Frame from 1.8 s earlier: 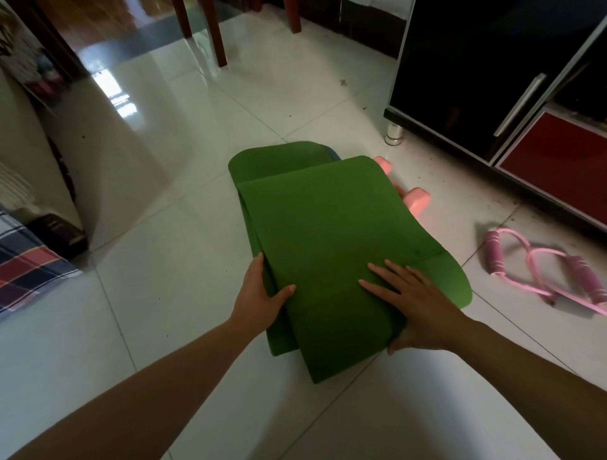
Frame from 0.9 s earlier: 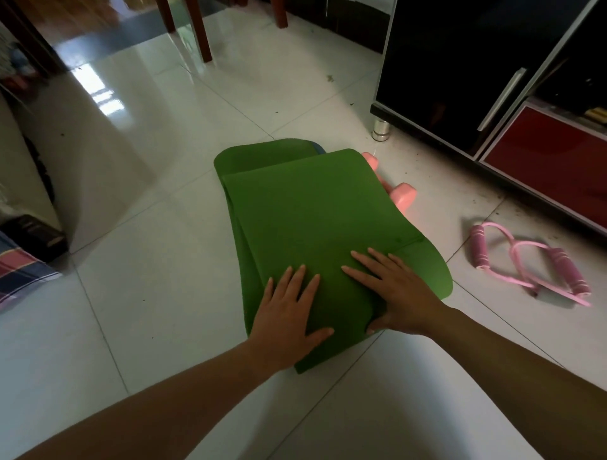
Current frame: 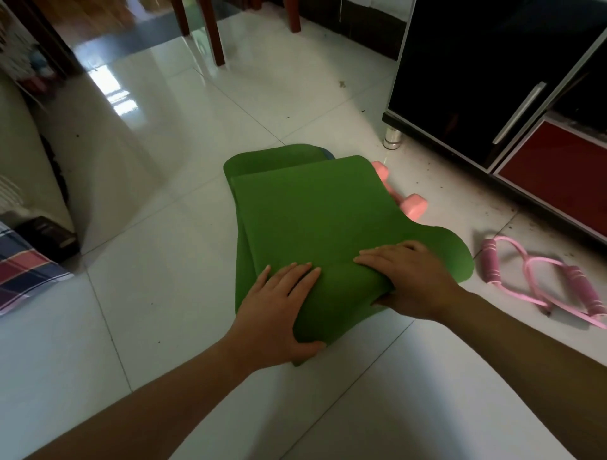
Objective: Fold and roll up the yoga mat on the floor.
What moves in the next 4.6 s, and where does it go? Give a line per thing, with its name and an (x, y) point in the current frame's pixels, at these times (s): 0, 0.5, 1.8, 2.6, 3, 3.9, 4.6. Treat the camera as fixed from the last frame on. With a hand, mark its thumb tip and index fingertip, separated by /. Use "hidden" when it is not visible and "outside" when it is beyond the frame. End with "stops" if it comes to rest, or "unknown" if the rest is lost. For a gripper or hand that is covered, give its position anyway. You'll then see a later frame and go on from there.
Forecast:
green yoga mat: (327, 242) (316, 194) (306, 133) outside outside outside outside
left hand: (328, 347)/(319, 268) (262, 187)/(252, 99) outside outside outside outside outside
right hand: (380, 318)/(357, 260) (320, 156)/(303, 106) outside outside outside outside outside

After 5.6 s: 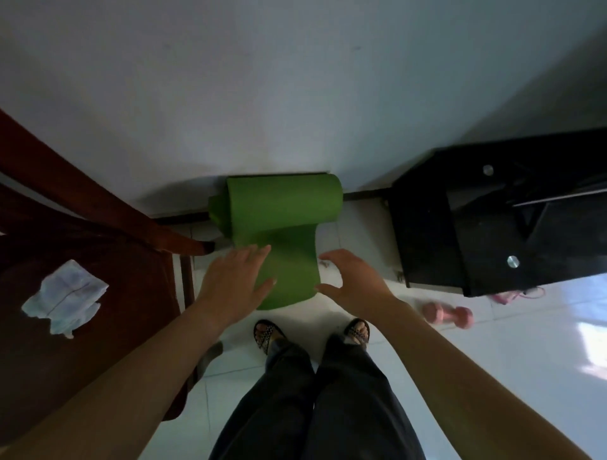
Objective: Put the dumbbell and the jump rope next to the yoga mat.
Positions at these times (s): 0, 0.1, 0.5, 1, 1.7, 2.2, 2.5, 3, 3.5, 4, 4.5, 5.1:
left hand: (276, 276)/(267, 241) (294, 279)/(286, 244) (415, 333)/(408, 297) outside/(583, 440) (567, 405)/(553, 374) (550, 370)/(538, 345) (543, 361)/(526, 338) (517, 358)/(510, 340) (454, 312)/(453, 299) (449, 309)/(447, 301) (446, 327)/(446, 303) (440, 330)/(445, 308)
right hand: (313, 284)/(318, 254) (329, 291)/(334, 262) (435, 355)/(442, 325) outside (583, 439)/(580, 413) (555, 388)/(548, 367) (559, 380)/(549, 359) (534, 370)/(527, 350) (471, 320)/(468, 306) (463, 324)/(462, 306) (462, 331)/(465, 306) (467, 335)/(467, 314)

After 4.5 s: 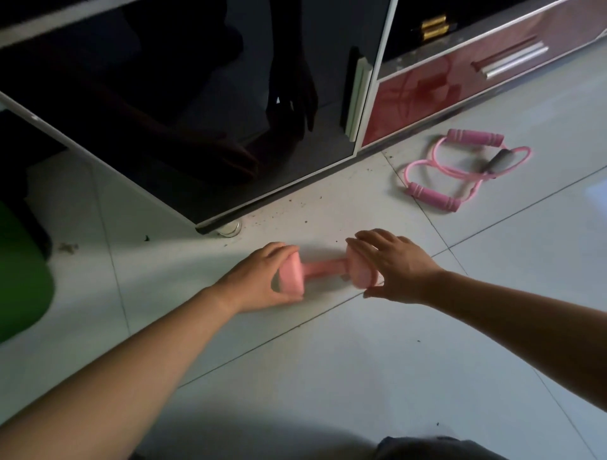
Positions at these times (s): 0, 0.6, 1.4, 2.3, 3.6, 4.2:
pink dumbbell: (326, 268) (326, 274) (139, 321) (99, 250) (71, 212) (71, 212)
left hand: (305, 297)/(300, 241) (291, 308)/(296, 253) (99, 369)/(108, 320) (81, 283)/(70, 243) (31, 244)/(27, 221) (89, 270)/(134, 224)
right hand: (360, 296)/(348, 236) (363, 300)/(351, 249) (172, 339)/(153, 284) (127, 259)/(109, 213) (63, 244)/(51, 209) (196, 273)/(181, 233)

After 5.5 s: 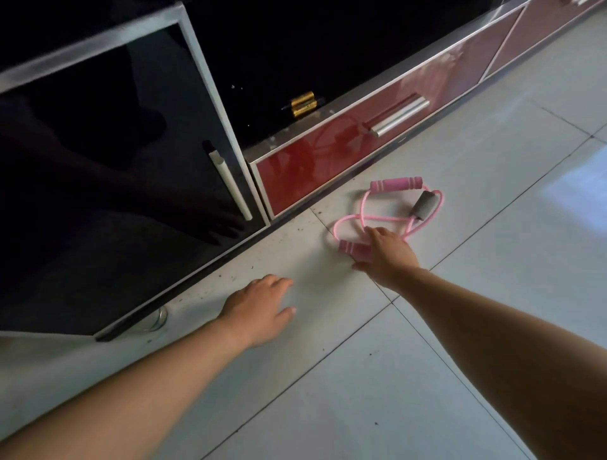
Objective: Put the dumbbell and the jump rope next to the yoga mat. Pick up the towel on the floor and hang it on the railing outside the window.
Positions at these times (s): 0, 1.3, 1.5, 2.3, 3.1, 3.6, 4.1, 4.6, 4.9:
pink jump rope: (387, 216) (164, 352) (108, 339) (50, 251) (29, 271) stops
left hand: (297, 302)/(295, 274) outside outside outside outside outside unknown
right hand: (351, 265)/(364, 228) outside/(0, 423) outside outside outside outside unknown

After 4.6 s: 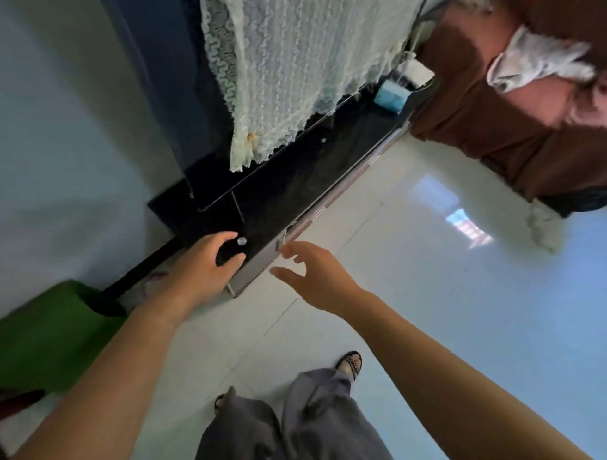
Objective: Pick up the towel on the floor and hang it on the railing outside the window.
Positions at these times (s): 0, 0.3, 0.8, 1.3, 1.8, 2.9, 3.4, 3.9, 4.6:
left hand: (243, 252)/(238, 229) (378, 242)/(373, 225) (603, 248)/(588, 234) outside outside outside outside outside (549, 224)/(547, 217)
right hand: (273, 267)/(278, 248) (405, 266)/(403, 252) (603, 296)/(595, 287) outside outside outside outside outside (557, 227)/(557, 224)

